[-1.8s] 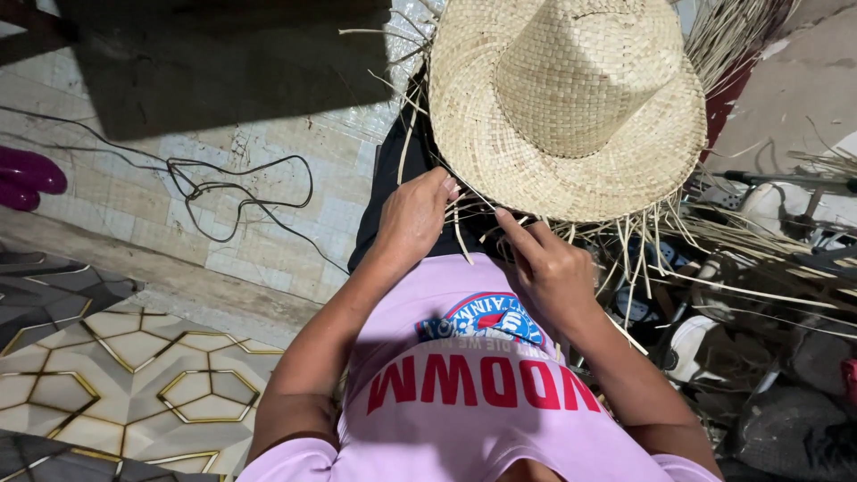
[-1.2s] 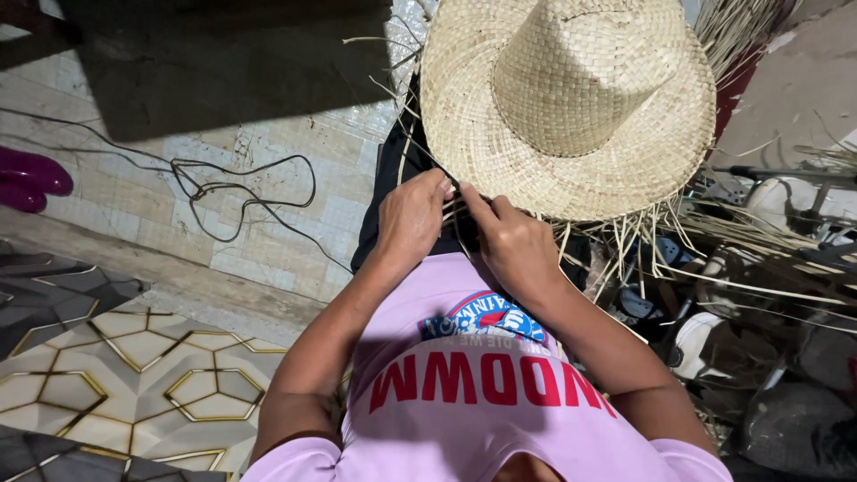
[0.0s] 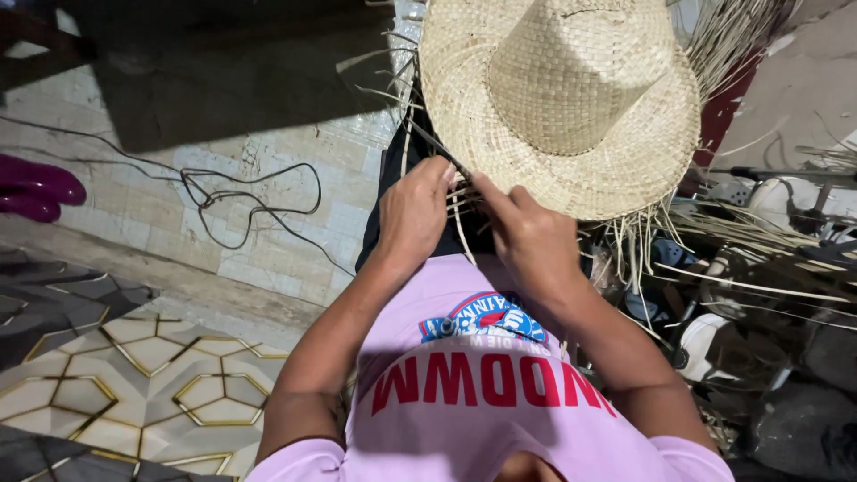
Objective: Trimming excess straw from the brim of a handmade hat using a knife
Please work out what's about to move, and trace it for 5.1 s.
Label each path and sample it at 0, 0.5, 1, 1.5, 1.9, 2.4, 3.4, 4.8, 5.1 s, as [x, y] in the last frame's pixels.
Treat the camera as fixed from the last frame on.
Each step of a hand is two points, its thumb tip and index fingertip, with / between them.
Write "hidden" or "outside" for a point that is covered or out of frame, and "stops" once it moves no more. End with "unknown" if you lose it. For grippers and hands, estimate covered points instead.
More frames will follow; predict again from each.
woven straw hat: [560, 94] [558, 86] [557, 92] [561, 95] [566, 81] [568, 55] [572, 86] [563, 87] [565, 90]
purple-handled knife: [453, 161] [473, 176] [447, 171] [464, 183] [509, 172] [614, 89] [534, 129] [475, 185] [479, 189]
left hand: [446, 175]/[449, 187] [440, 171]/[449, 185] [447, 179]/[451, 195] [447, 179]/[450, 193] [387, 141]/[403, 150] [414, 100]/[432, 109] [452, 118]/[446, 137] [446, 176]/[449, 192] [445, 182]/[448, 195]
right hand: [493, 214]/[476, 183] [508, 226]/[495, 199] [487, 216]/[470, 191] [509, 227]/[487, 198] [510, 205]/[523, 167] [584, 154]/[616, 117] [543, 194]/[555, 159] [505, 234]/[490, 212] [507, 233]/[490, 207]

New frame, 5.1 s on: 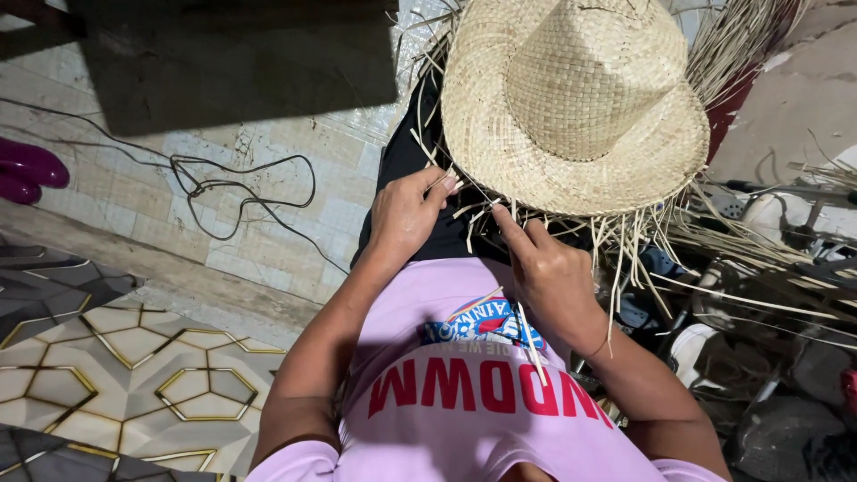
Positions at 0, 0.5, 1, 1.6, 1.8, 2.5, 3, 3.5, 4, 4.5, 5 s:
purple-handled knife: [482, 193] [462, 185] [468, 190] [471, 196] [449, 172] [466, 195] [514, 140] [570, 130] [521, 153] [496, 171] [475, 187]
bunch of straw trimmings: hidden hidden hidden hidden hidden hidden hidden [481, 155] [473, 163] [470, 174] [459, 190]
left hand: [447, 184]/[450, 196] [447, 185]/[450, 192] [448, 186]/[452, 193] [450, 193]/[455, 189] [450, 191]/[457, 193] [452, 192]/[457, 195] [441, 173]/[448, 171] [477, 164]/[485, 167] [475, 169]/[480, 177] [474, 179]/[483, 185] [462, 191]/[468, 195]
right hand: [509, 238]/[492, 211] [500, 233]/[477, 199] [502, 236]/[480, 200] [502, 246]/[486, 206] [486, 215]/[467, 183] [502, 241]/[487, 207] [515, 201]/[531, 158] [563, 188]/[587, 159] [539, 209]/[546, 180] [523, 220]/[513, 195] [512, 232]/[493, 205]

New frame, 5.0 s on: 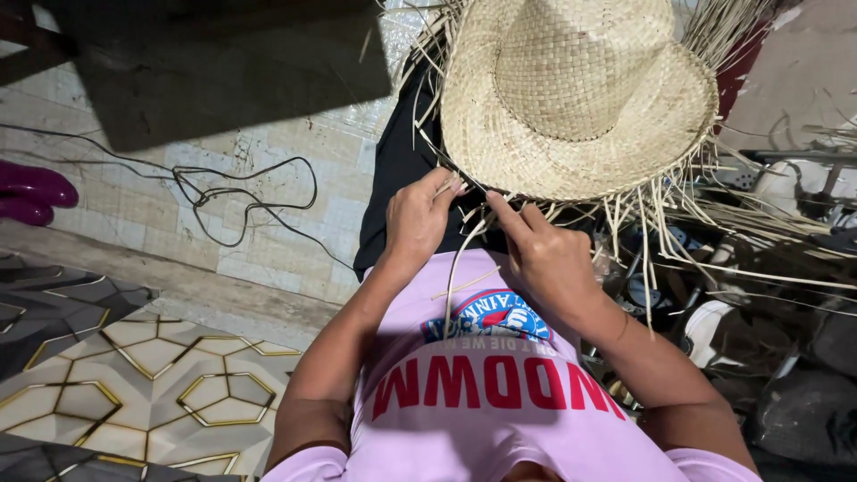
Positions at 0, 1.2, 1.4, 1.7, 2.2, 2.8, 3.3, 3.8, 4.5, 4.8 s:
woven straw hat: [577, 80] [578, 83] [580, 82] [578, 84] [581, 82] [582, 84] [583, 75] [567, 72] [568, 81] [560, 83]
purple-handled knife: [469, 181] [487, 181] [487, 183] [480, 184] [468, 178] [483, 187] [519, 153] [555, 134] [524, 133] [497, 136]
bunch of straw trimmings: [454, 185] [458, 179] [458, 178] [455, 182] [456, 186] [460, 182] [426, 165] [464, 144] [444, 148] [435, 160]
left hand: [457, 185]/[464, 189] [456, 188]/[465, 192] [456, 186]/[464, 192] [455, 186]/[462, 194] [457, 189]/[464, 196] [461, 187]/[469, 195] [423, 175]/[439, 181] [477, 147]/[473, 146] [472, 152]/[460, 170] [453, 166]/[446, 165]
right hand: [510, 224]/[489, 198] [526, 226]/[512, 204] [526, 222]/[518, 204] [518, 221]/[509, 207] [506, 214]/[493, 200] [522, 226]/[508, 208] [546, 204]/[555, 179] [578, 184]/[594, 168] [533, 192]/[550, 169] [510, 196]/[524, 176]

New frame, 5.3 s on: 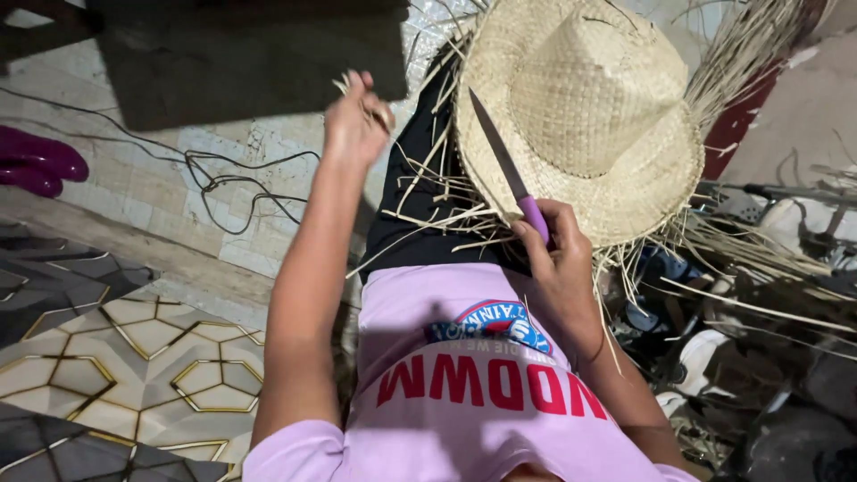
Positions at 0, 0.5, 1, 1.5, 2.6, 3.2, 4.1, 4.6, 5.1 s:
woven straw hat: [578, 118] [587, 119] [595, 130] [604, 132] [595, 125] [602, 112] [612, 109] [619, 108] [603, 99]
purple-handled knife: [510, 171] [541, 156] [586, 182] [556, 270] [524, 219] [549, 214] [544, 208] [526, 188] [693, 229]
left hand: [348, 74]/[363, 80] [417, 12]/[419, 8] [499, 213]/[492, 212] [481, 218]/[478, 213] [489, 219]/[484, 217] [502, 210]/[463, 150] [509, 201]/[514, 196] [515, 197]/[519, 192] [508, 193]/[523, 171]
right hand: [519, 229]/[526, 210] [530, 218]/[546, 196] [571, 247]/[603, 217] [609, 312]/[606, 281] [566, 253]/[564, 239] [586, 245]/[594, 222] [582, 238]/[586, 228] [571, 221]/[572, 210] [657, 223]/[703, 200]

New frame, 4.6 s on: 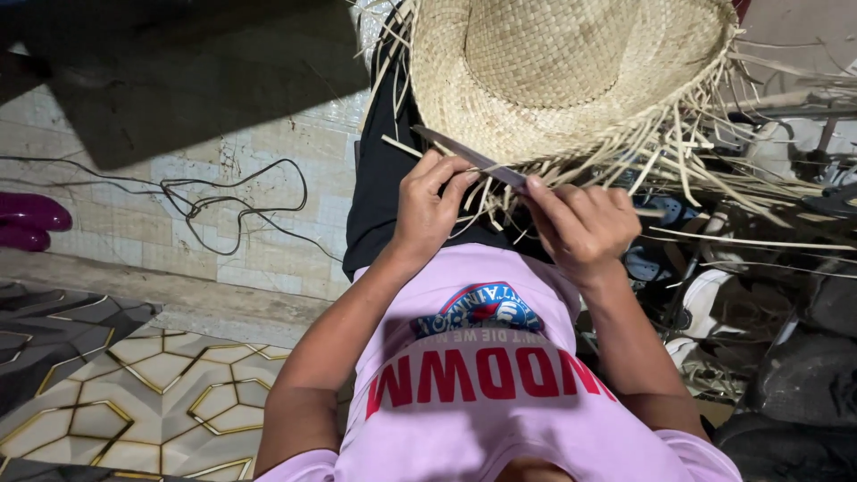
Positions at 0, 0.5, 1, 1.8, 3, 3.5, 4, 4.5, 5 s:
woven straw hat: [568, 59] [547, 52] [537, 55] [539, 59] [537, 52] [536, 53] [534, 60] [542, 71] [536, 69]
purple-handled knife: [482, 163] [665, 177] [543, 141] [533, 137] [546, 123] [548, 121] [545, 130] [545, 168] [456, 176]
single straw strip: hidden [466, 158] [287, 47] hidden hidden hidden hidden hidden hidden
left hand: [476, 174]/[478, 168] [466, 172]/[478, 146] outside [427, 92]/[416, 114] [492, 140]/[487, 129] [488, 130]/[479, 132] [432, 106]/[428, 118] [457, 165]/[445, 168] [432, 170]/[438, 184]
right hand: [534, 191]/[533, 179] [627, 176]/[670, 145] [562, 180]/[572, 165] [549, 187]/[553, 184] [543, 179]/[560, 177] [546, 174]/[563, 173] [544, 181]/[557, 176] [533, 202]/[549, 190] [496, 220]/[479, 194]

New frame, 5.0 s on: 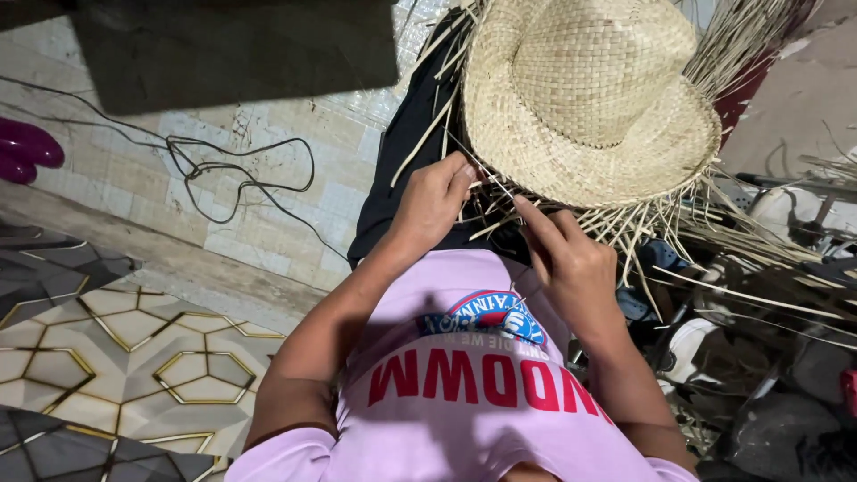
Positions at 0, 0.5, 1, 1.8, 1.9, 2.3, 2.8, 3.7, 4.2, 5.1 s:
woven straw hat: [589, 94] [589, 95] [589, 98] [597, 98] [600, 101] [607, 99] [600, 92] [589, 103] [586, 107] [592, 101]
purple-handled knife: [495, 181] [488, 185] [473, 177] [476, 172] [467, 166] [468, 176] [556, 166] [519, 198] [507, 202] [568, 181]
bunch of straw trimmings: hidden hidden hidden hidden hidden [493, 183] [485, 185] [456, 199] [456, 204] [469, 188]
left hand: [470, 172]/[472, 186] [467, 175]/[459, 192] [460, 180]/[459, 194] [474, 185]/[474, 199] [477, 191]/[475, 204] [491, 186]/[495, 196] [507, 194]/[484, 190] [495, 201]/[493, 205] [488, 205]/[488, 212] [493, 189]/[492, 190]
right hand: [526, 230]/[516, 202] [512, 246]/[508, 206] [513, 230]/[491, 197] [519, 230]/[494, 195] [508, 225]/[484, 187] [505, 234]/[485, 202] [587, 221]/[592, 187] [569, 234]/[556, 215] [550, 238]/[537, 219] [599, 221]/[607, 205]

